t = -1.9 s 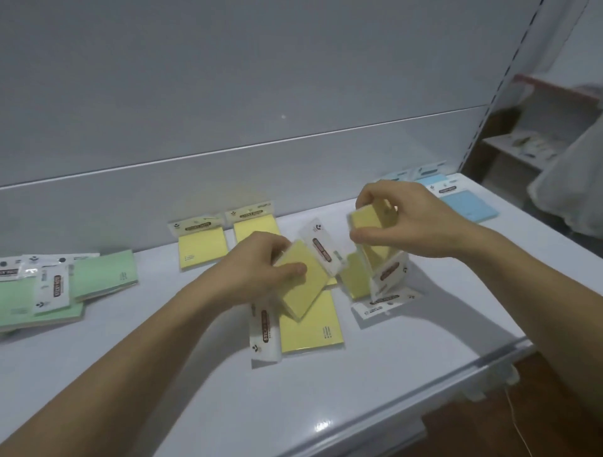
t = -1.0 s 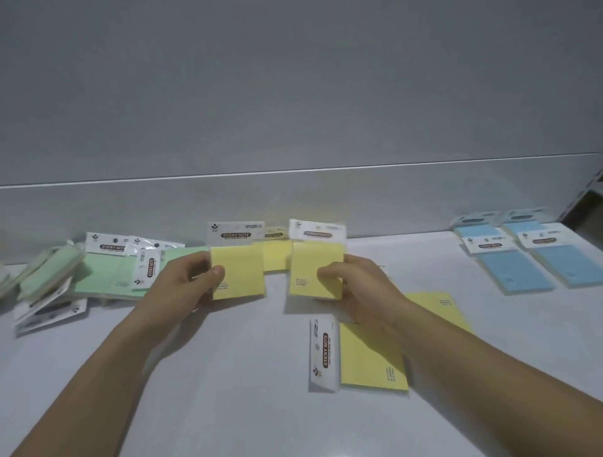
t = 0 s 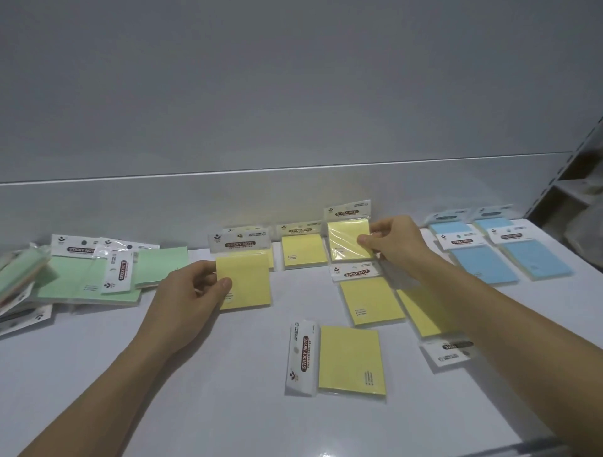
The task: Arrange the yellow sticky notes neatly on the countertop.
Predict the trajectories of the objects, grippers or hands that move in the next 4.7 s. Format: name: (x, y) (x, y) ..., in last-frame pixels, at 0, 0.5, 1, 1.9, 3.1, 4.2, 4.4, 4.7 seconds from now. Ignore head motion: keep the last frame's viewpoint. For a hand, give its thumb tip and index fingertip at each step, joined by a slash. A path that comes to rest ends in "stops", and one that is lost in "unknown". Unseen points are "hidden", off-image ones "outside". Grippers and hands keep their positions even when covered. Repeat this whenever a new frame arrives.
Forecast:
yellow sticky note pack: (242, 271) (241, 272) (245, 272) (247, 280) (245, 288) (253, 291) stops
yellow sticky note pack: (368, 295) (368, 295) (368, 295) (353, 308) (300, 280) (311, 276) stops
yellow sticky note pack: (429, 318) (429, 318) (429, 318) (429, 318) (429, 318) (429, 318) (446, 333) (458, 323)
yellow sticky note pack: (340, 360) (340, 360) (340, 360) (340, 360) (340, 360) (340, 360) (349, 382) (350, 380)
left hand: (230, 279)/(229, 275) (226, 279)/(225, 270) (230, 275)/(214, 264) (231, 291)/(224, 293) (247, 315)/(234, 288) (316, 350)/(325, 332) (350, 384)/(362, 335) (350, 414)/(373, 337)
right hand: (357, 238)/(367, 234) (359, 239)/(365, 236) (362, 280)/(386, 264) (346, 308)/(358, 267) (318, 269)/(321, 263) (437, 298)/(379, 306) (457, 336)/(393, 313) (438, 314)/(432, 288)

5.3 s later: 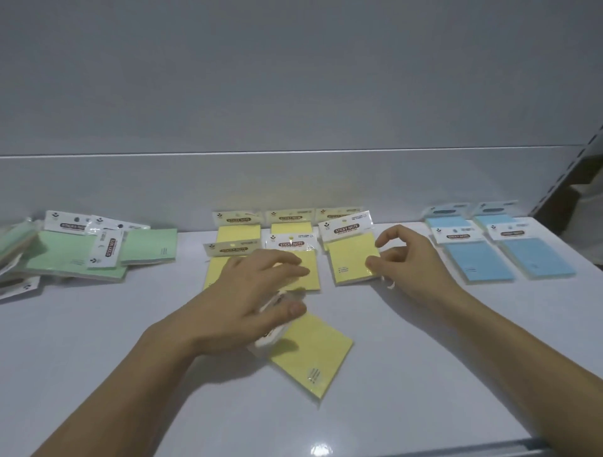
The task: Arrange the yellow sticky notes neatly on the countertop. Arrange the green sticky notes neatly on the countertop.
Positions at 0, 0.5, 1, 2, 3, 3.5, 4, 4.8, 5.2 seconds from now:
yellow sticky note pack: (303, 349) (303, 349) (303, 349) (316, 351) (306, 311) (300, 308) (303, 301) stops
green sticky note pack: (14, 240) (14, 240) (14, 240) (14, 240) (14, 240) (14, 240) (14, 240) (29, 248) (2, 300)
green sticky note pack: (139, 246) (139, 246) (139, 246) (139, 246) (139, 246) (139, 246) (139, 246) (155, 242) (152, 267)
left hand: (305, 303)/(310, 272) (300, 294)/(302, 280) (301, 295)/(305, 278) (234, 288)/(244, 273) (231, 305)/(242, 285) (225, 308)/(231, 286) (214, 305)/(223, 282) outside/(22, 223) outside/(27, 258)
right hand: (369, 261)/(380, 250) (374, 264)/(366, 261) (370, 265)/(362, 264) (327, 346)/(324, 320) (332, 304)/(335, 307) (327, 316)/(331, 309) (323, 294)/(333, 289) (16, 288)/(66, 228) (22, 317)/(52, 258)

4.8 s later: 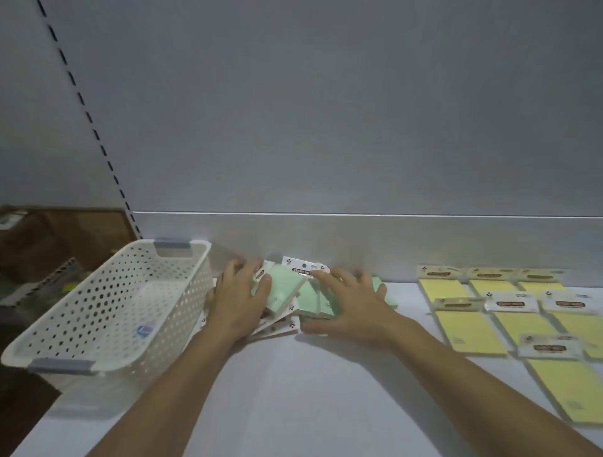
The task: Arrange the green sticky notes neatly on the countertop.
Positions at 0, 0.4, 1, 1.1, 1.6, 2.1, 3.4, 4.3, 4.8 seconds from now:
green sticky note pack: hidden (257, 279) (255, 286) (255, 286) (267, 286) (273, 281) (266, 287) (259, 283) (247, 281)
green sticky note pack: hidden (289, 290) (305, 307) (305, 307) (301, 308) (304, 298) (312, 285) (307, 282) (291, 284)
green sticky note pack: (279, 288) (293, 336) (314, 369) (307, 365) stops
green sticky note pack: hidden (277, 371) (302, 390) stops
green sticky note pack: (377, 290) (391, 315) hidden hidden hidden (406, 342) stops
left hand: (264, 276)/(263, 265) (280, 316)/(285, 298) (295, 331)/(297, 318) (276, 299)/(280, 292) (283, 302)/(262, 279) (274, 291)/(261, 273) (284, 313)/(257, 296) (276, 296)/(253, 280) (276, 288)/(263, 275)
right hand: (301, 326)/(311, 273) (318, 354)/(318, 301) (355, 356)/(339, 324) (339, 319)/(328, 303) (310, 314)/(318, 297) (326, 306)/(324, 300) (334, 289)/(338, 290) (313, 303)/(326, 286) (321, 297)/(319, 292)

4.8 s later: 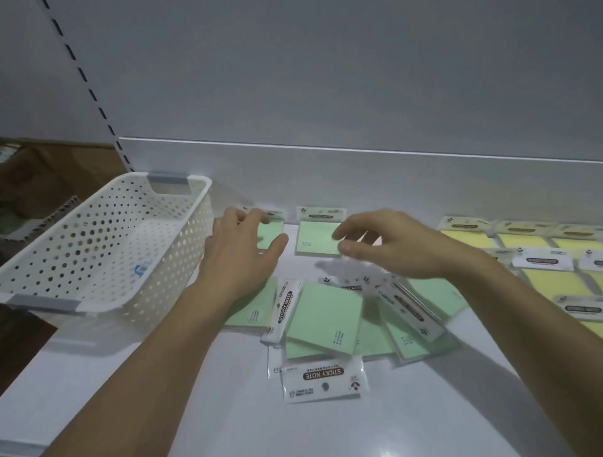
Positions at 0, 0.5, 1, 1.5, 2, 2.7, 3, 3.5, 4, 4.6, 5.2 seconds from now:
green sticky note pack: (317, 317) (335, 299) (380, 225) (379, 235) stops
green sticky note pack: (251, 309) (251, 309) (244, 309) (242, 278) (272, 275) (299, 245) (269, 261) (248, 259) (247, 263) (248, 269) (248, 269)
green sticky note pack: (320, 356) (320, 356) (320, 356) (320, 356) (320, 356) (320, 356) (320, 356) (320, 356) (320, 356) (320, 346) (442, 279)
left hand: (284, 233)/(269, 218) (259, 283)/(288, 253) (264, 293)/(279, 267) (254, 228)/(260, 244) (256, 235)/(280, 228) (268, 257)/(267, 233) (246, 284)/(240, 268) (240, 290)/(227, 266) (250, 296)/(240, 276) (246, 295)/(239, 267) (316, 337)/(330, 298)
right hand: (335, 245)/(332, 239) (340, 276)/(346, 277) (389, 228)/(393, 228) (398, 230)/(402, 231) (398, 230)/(403, 233) (320, 241)/(333, 204) (290, 244)/(289, 233) (256, 240)/(256, 231) (305, 231)/(296, 231) (317, 370)/(306, 304) (427, 267)/(408, 232)

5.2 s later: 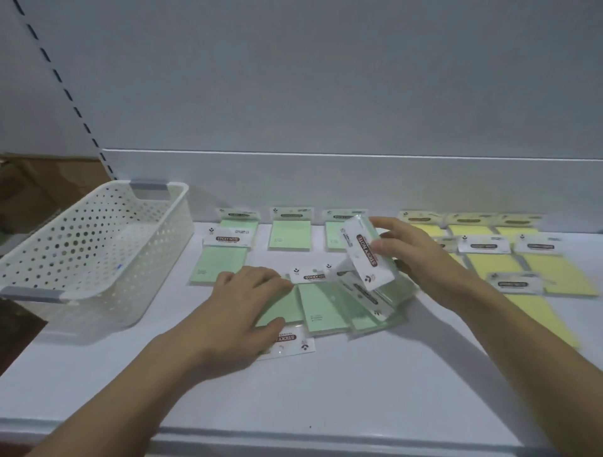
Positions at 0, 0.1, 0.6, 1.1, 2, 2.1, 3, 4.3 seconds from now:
green sticky note pack: (370, 254) (368, 260) (385, 251) (360, 249) (292, 255) (288, 256) (283, 261) (290, 261)
green sticky note pack: (398, 290) (398, 290) (398, 290) (325, 312) (248, 215) (237, 200) (234, 208) (356, 262)
green sticky note pack: (367, 307) (367, 307) (366, 344) (332, 357) stops
left hand: (281, 316)/(294, 283) (293, 319)/(307, 269) (354, 345)/(366, 298) (312, 331)/(304, 321) (219, 220)/(209, 213) (217, 218)/(210, 207) (220, 222)/(214, 218) (271, 274)/(289, 259)
right hand: (369, 249)/(359, 223) (371, 250)/(364, 231) (390, 254)/(386, 255) (378, 253)/(367, 249) (304, 259)/(312, 255) (299, 257)/(309, 254) (287, 275)/(293, 264) (373, 253)/(371, 255)

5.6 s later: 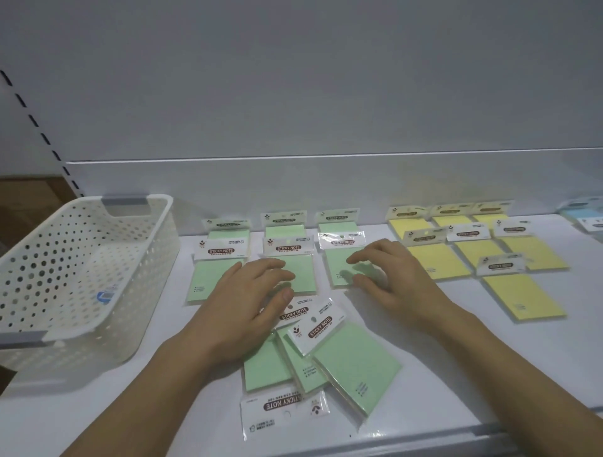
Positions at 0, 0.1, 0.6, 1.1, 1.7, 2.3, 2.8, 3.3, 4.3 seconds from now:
green sticky note pack: (349, 357) (349, 357) (358, 342) (359, 297) (314, 331) stops
green sticky note pack: (303, 356) (303, 356) (313, 362) (297, 343) (213, 359) (216, 313) (209, 320) stops
green sticky note pack: (270, 372) (270, 372) (270, 372) (270, 372) (283, 364) (312, 313) (288, 303) (291, 315) (291, 310)
left hand: (286, 289)/(295, 277) (285, 284)/(294, 279) (320, 364)/(292, 340) (300, 386)/(281, 345) (195, 414)/(187, 364) (199, 348)/(212, 312) (183, 356)/(212, 331) (188, 357)/(213, 330) (195, 352)/(219, 323)
right hand: (353, 275)/(348, 267) (354, 281)/(353, 274) (351, 386)/(365, 299) (344, 312)/(373, 293) (267, 376)/(263, 310) (323, 295)/(313, 267) (296, 301)/(311, 300) (284, 326)/(311, 322) (304, 338)/(307, 313)

